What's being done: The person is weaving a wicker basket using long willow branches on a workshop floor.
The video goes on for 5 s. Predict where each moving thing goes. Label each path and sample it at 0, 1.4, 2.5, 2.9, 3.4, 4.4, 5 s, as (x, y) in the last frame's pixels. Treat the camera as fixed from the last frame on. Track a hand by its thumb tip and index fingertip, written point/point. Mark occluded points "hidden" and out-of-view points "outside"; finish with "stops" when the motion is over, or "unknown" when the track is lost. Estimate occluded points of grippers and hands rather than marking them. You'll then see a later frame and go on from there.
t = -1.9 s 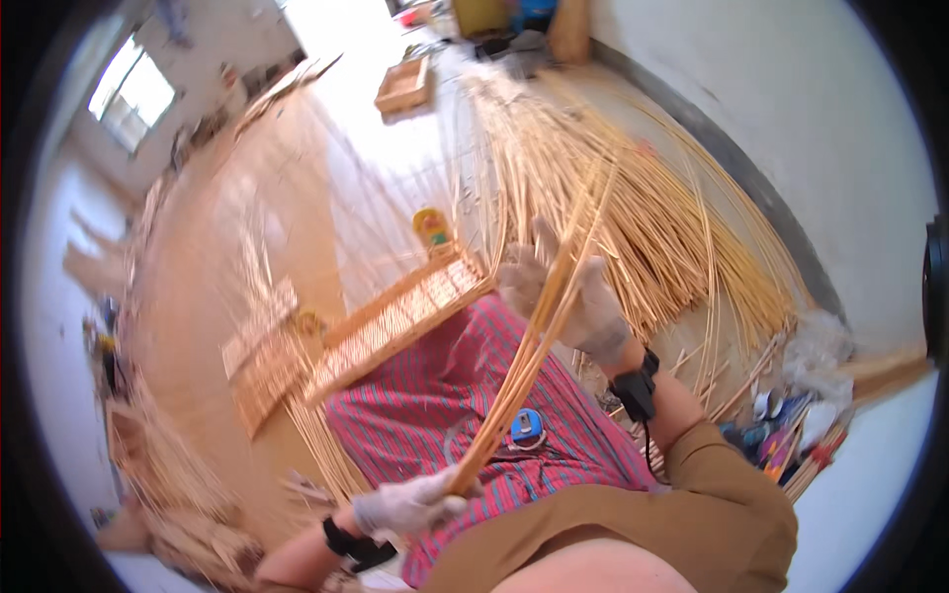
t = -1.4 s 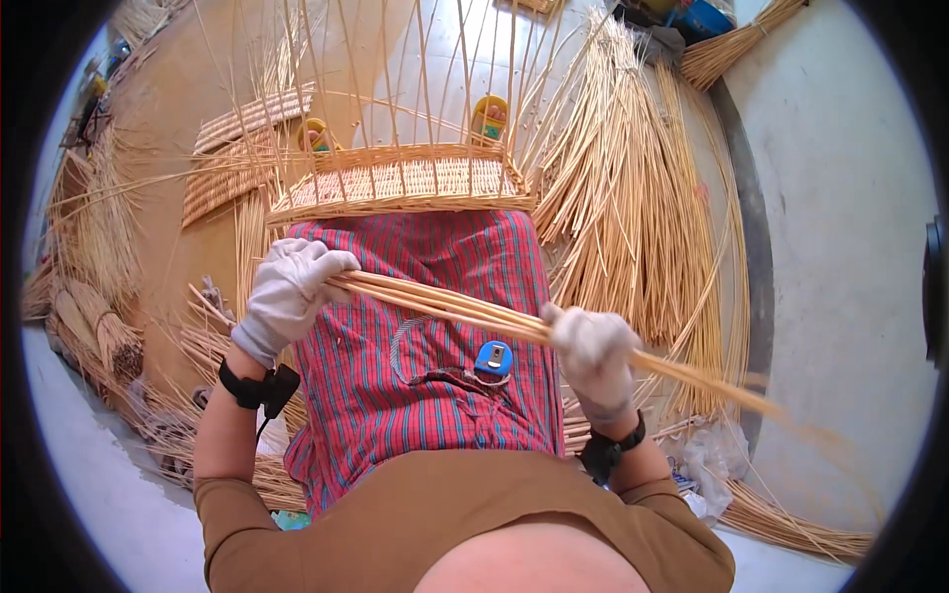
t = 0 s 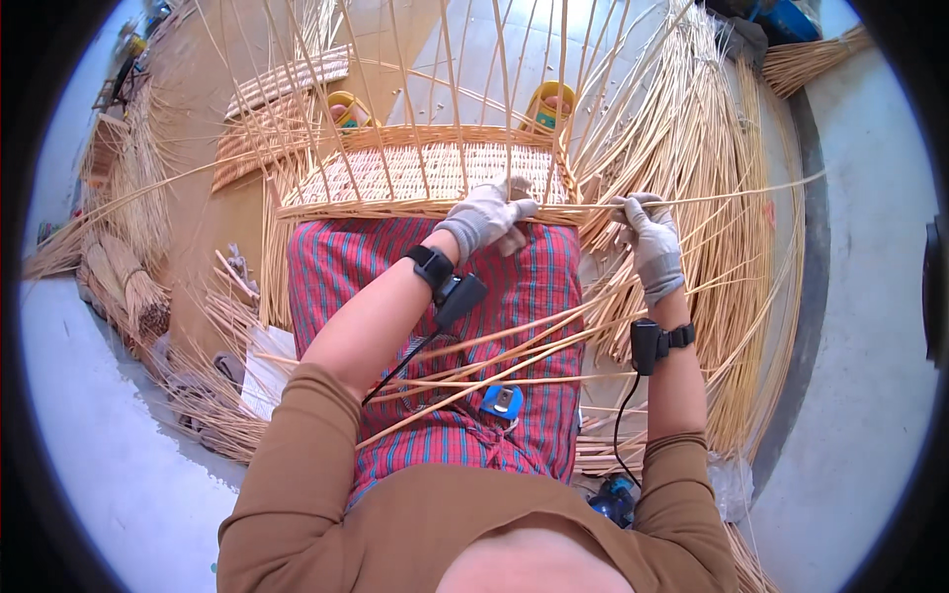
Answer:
left hand: (533, 201)/(524, 185) (538, 189)/(526, 185) (502, 196)/(494, 189) (492, 182)/(489, 195) (506, 182)/(481, 174) (557, 190)/(546, 181) (401, 381)/(425, 360)
right hand: (630, 197)/(630, 195) (549, 313)/(546, 303) (628, 207)/(629, 200) (484, 84)/(471, 36) (590, 223)/(582, 212) (609, 203)/(628, 184) (490, 416)/(485, 388)

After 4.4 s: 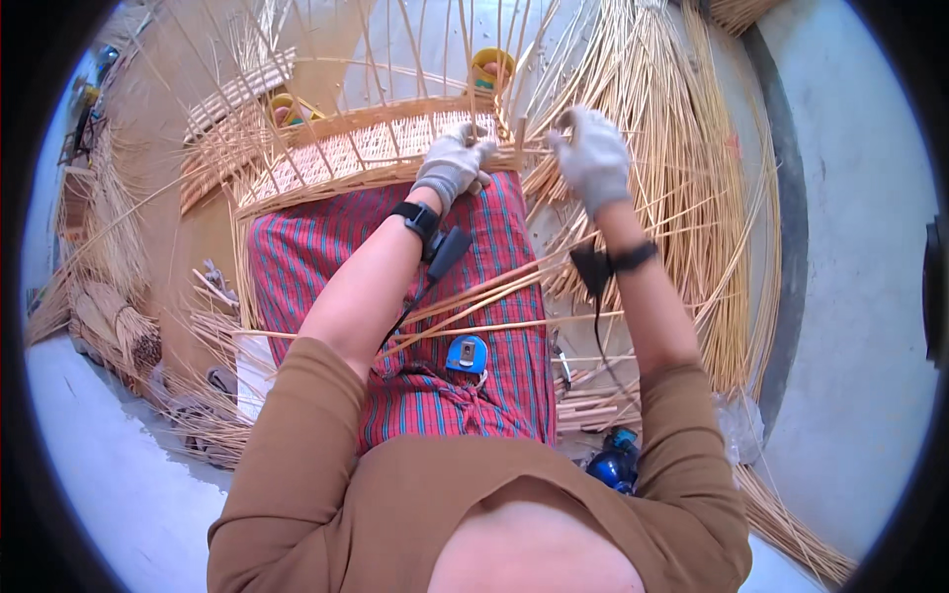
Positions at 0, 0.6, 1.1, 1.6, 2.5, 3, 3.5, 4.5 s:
partly woven wicker basket: (371, 156) (391, 151) (391, 151) (391, 151) (391, 151) (391, 151) (391, 151) (368, 157)
blue and white tape measure: (467, 354) (458, 351) (424, 325) (551, 141) (547, 132) (545, 127) (474, 294) (476, 340)
small bunch of willow rods: (474, 301) (456, 308) (434, 334) stops
left hand: (493, 141)/(484, 136) (369, 353)/(388, 328) (400, 329)/(410, 308) (236, 184)/(238, 181) (235, 203)/(238, 195) (233, 192)/(236, 186) (287, 159)/(304, 131) (493, 167)/(501, 131)
right hand: (547, 144)/(566, 123) (459, 374)/(449, 346) (401, 317)/(380, 259) (557, 136)/(561, 142) (544, 129)/(539, 116) (535, 129)/(528, 121) (464, 312)/(433, 267) (467, 192)/(469, 186)

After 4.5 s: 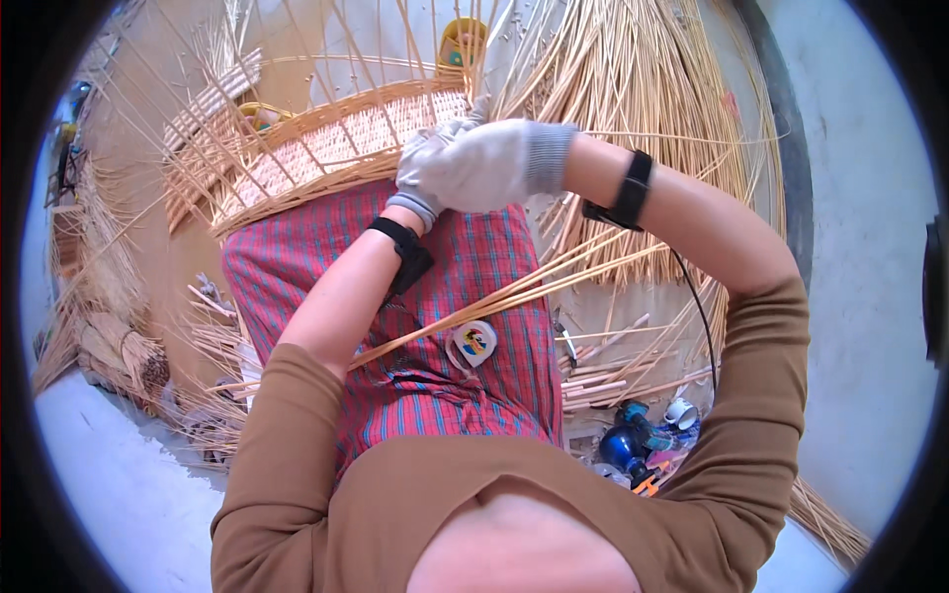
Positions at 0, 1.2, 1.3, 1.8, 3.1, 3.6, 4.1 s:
partly woven wicker basket: (344, 151) (344, 153) (308, 168) (292, 177) (309, 167) (313, 161) (323, 154)
small bunch of willow rods: (474, 310) (457, 323) (428, 283) stops
left hand: (474, 149)/(479, 110) (398, 359)/(399, 344) (369, 308)/(369, 300) (277, 218)/(270, 179) (323, 169)/(320, 174) (300, 167)/(290, 175) (370, 160)/(373, 155)
right hand: (446, 182)/(448, 175) (465, 104)/(499, 74) (447, 184)/(456, 161) (446, 126)/(447, 124) (414, 130)/(414, 117) (433, 129)/(425, 129) (461, 135)/(461, 126)

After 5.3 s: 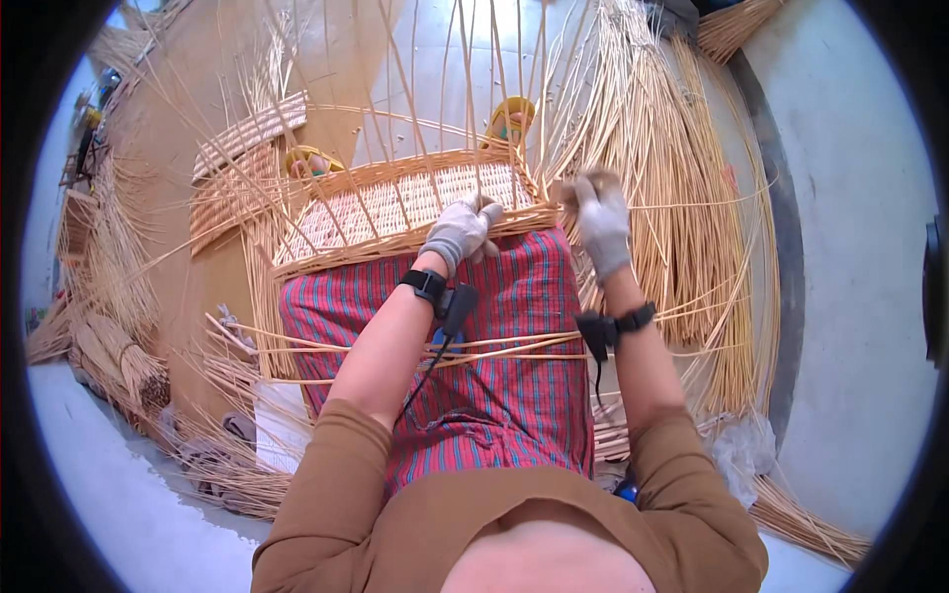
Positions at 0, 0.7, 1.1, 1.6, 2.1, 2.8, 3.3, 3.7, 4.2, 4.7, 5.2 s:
partly woven wicker basket: (403, 211) (391, 213) (367, 231) (374, 220) (386, 217) (396, 211) (392, 214) (399, 207) (396, 210) (399, 214) (407, 212)
left hand: (493, 212)/(486, 207) (496, 217)/(483, 190) (357, 343)/(354, 341) (277, 231)/(305, 186) (345, 234)/(336, 196) (360, 233)/(360, 238) (359, 220)/(339, 215) (407, 222)/(408, 221) (416, 227)/(409, 232) (470, 205)/(466, 219) (476, 177)/(435, 170)
right hand: (566, 175)/(569, 168) (516, 224)/(522, 166) (435, 343)/(418, 336) (479, 209)/(488, 205) (495, 229)/(506, 225) (363, 153)/(360, 124) (463, 208)/(457, 210) (498, 208)/(501, 203) (501, 184)/(507, 161) (483, 134)/(482, 109) (555, 191)/(553, 184)

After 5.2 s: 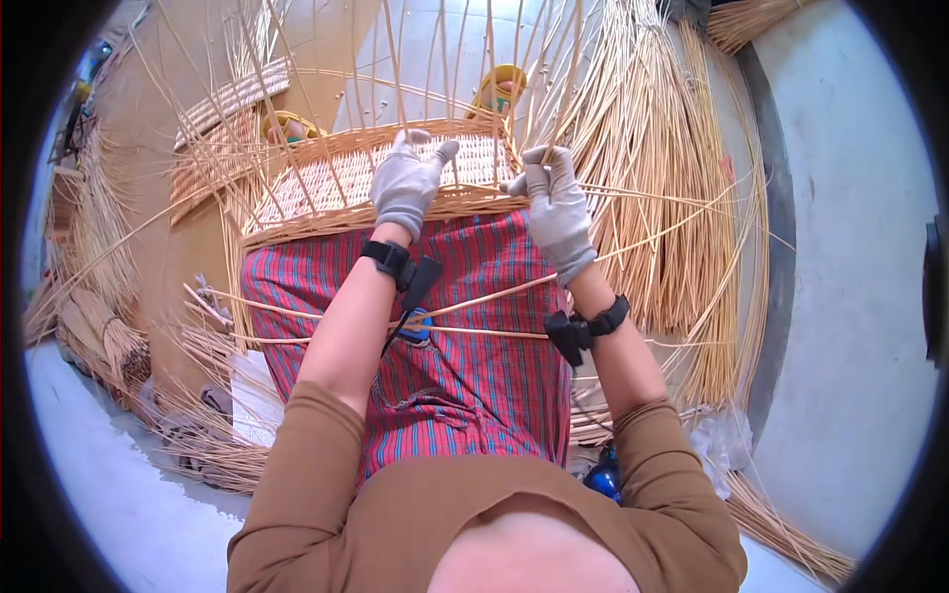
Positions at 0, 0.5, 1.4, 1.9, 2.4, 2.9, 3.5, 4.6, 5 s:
partly woven wicker basket: (383, 181) (388, 180) (395, 178) (376, 177) (395, 167) (401, 163) (386, 162) (390, 173) (389, 171)
left hand: (455, 146)/(413, 137) (508, 170)/(501, 180) (258, 205)/(253, 202) (263, 206)/(264, 207) (251, 243)/(246, 244) (291, 193)/(287, 181) (308, 189)/(313, 200) (357, 178)/(361, 188) (358, 184)/(361, 196)
right hand: (539, 165)/(537, 158) (553, 113)/(559, 103) (263, 243)/(251, 210) (267, 147)/(265, 139) (383, 195)/(382, 192) (383, 201)/(385, 201) (269, 121)/(257, 75) (445, 183)/(453, 180) (336, 101)/(320, 53)

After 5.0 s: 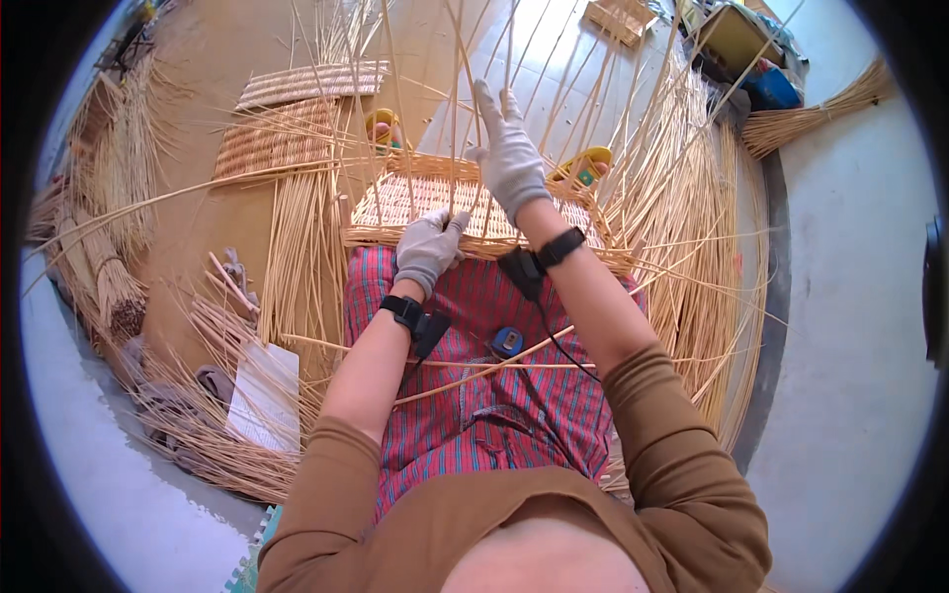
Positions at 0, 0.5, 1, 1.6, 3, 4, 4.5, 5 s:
left hand: (466, 216)/(459, 227) (529, 228)/(516, 223) (524, 220)/(504, 193) (583, 238)/(569, 243) (328, 205)/(325, 200) (528, 262)/(538, 234) (451, 262)/(476, 226) (476, 242)/(491, 231)
right hand: (491, 137)/(500, 88) (595, 254)/(596, 251) (637, 271)/(629, 267) (670, 256)/(669, 254) (579, 327)/(586, 302) (544, 259)/(550, 238) (601, 289)/(617, 246) (590, 272)/(601, 249)

